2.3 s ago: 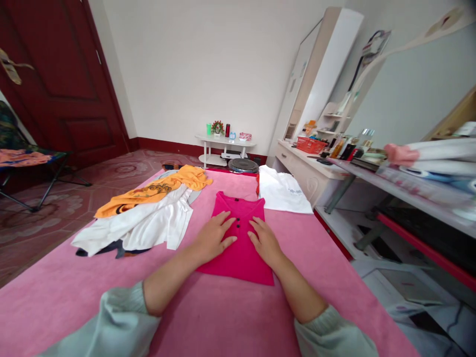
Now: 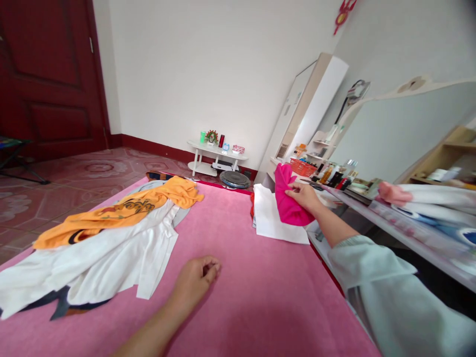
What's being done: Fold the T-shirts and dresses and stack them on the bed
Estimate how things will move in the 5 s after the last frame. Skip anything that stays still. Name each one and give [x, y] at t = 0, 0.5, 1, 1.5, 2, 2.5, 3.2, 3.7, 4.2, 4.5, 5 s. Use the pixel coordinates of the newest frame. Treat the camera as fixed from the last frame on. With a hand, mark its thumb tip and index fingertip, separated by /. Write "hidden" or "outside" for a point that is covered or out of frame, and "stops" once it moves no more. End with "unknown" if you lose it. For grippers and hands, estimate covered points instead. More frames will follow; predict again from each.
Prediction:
magenta buttoned T-shirt: [291, 201] [277, 215] stops
orange T-shirt with black trim: [130, 210] [130, 210] [130, 210] [130, 210] [130, 210] [130, 210] [130, 210] [130, 210] [203, 288] [211, 280] [211, 279]
left hand: [219, 266]/[218, 275] [219, 266]/[219, 275] [219, 267]/[219, 275] [219, 269]/[219, 276] [216, 273]/[218, 277] [215, 273]/[219, 276] [163, 235]/[167, 223] [112, 227]/[108, 219] [258, 342]/[258, 323] [200, 267]/[206, 253] [198, 264]/[204, 252]
right hand: [287, 192]/[285, 191] [299, 216]/[296, 210] [274, 222]/[277, 213] [256, 244]/[265, 233] [251, 259]/[258, 246] [252, 260]/[258, 247] [253, 260]/[258, 247] [253, 260]/[258, 247] [262, 254]/[258, 248] [259, 257]/[256, 252] [246, 257]/[242, 249]

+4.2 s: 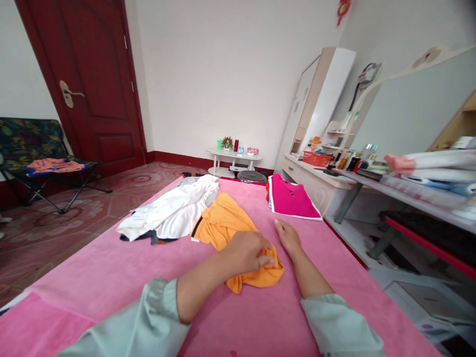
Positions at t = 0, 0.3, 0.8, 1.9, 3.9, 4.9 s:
orange T-shirt with black trim: [233, 233] [238, 241] [238, 241] [248, 229] [246, 225] [244, 223]
left hand: [272, 254]/[271, 246] [229, 227]/[232, 219] [227, 226]/[231, 219] [233, 221]/[232, 227] [204, 202]/[202, 201] [216, 206]/[214, 207]
right hand: [276, 220]/[274, 220] [274, 224]/[272, 223] [262, 217]/[259, 214] [313, 207]/[323, 204] [292, 210]/[294, 206] [281, 212]/[281, 209]

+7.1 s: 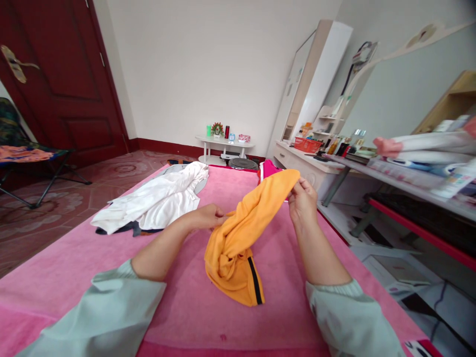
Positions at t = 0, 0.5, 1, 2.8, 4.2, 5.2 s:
orange T-shirt with black trim: [242, 233] [226, 204] [222, 226] [236, 203] [237, 242] [221, 245]
left hand: [235, 224]/[226, 230] [181, 166]/[179, 170] [188, 180]/[182, 175] [246, 247]/[251, 222] [180, 303]/[170, 296] [148, 177]/[152, 178]
right hand: [291, 179]/[293, 177] [306, 177]/[311, 179] [278, 191]/[277, 193] unknown

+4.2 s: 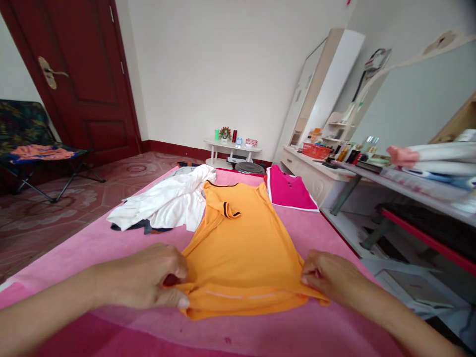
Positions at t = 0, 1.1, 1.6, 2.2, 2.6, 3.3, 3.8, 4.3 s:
orange T-shirt with black trim: [244, 246] [227, 248] [228, 245] [237, 238] [234, 235] [243, 218] [237, 218] [237, 218]
left hand: [188, 302]/[178, 295] [160, 178]/[164, 179] [218, 191]/[215, 189] [206, 186]/[205, 183] [206, 187]/[207, 186] [218, 161]/[220, 157] [225, 214]/[229, 208] [177, 268]/[191, 258]
right hand: [305, 275]/[299, 274] [258, 222]/[253, 220] [262, 220]/[258, 214] [261, 195]/[262, 191] [254, 192]/[258, 193] [287, 176]/[294, 174] [281, 235]/[277, 230] [302, 264]/[289, 256]

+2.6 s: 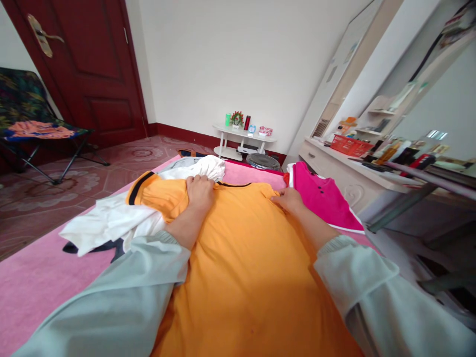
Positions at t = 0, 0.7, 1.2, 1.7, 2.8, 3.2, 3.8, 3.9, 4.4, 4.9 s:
orange T-shirt with black trim: [245, 258] [260, 240] [254, 248] [254, 248] [248, 303] [255, 292] [258, 257] [259, 256] [260, 256] [264, 260]
left hand: [211, 187]/[213, 186] [229, 152]/[232, 147] [235, 234]/[241, 225] outside/[172, 338] unknown
right hand: [274, 197]/[278, 198] [332, 184]/[342, 181] [326, 287]/[315, 270] [371, 355]/[343, 330] outside [353, 329]/[348, 334] [307, 197]/[309, 198] [299, 199]/[303, 196] [329, 194]/[333, 194] [311, 196]/[309, 188]

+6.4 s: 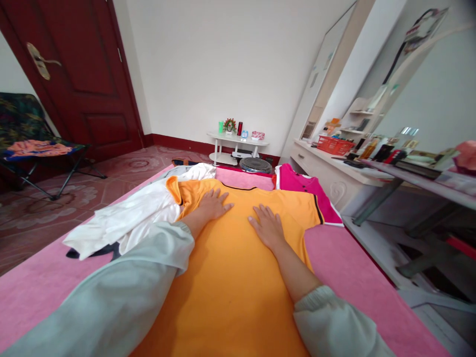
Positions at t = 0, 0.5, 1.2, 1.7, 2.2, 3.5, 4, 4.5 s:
orange T-shirt with black trim: [234, 251] [234, 251] [234, 251] [224, 262] hidden hidden [234, 259] [246, 270]
left hand: [233, 204]/[227, 193] [238, 202]/[232, 192] [221, 268]/[222, 235] [179, 174]/[163, 175] unknown

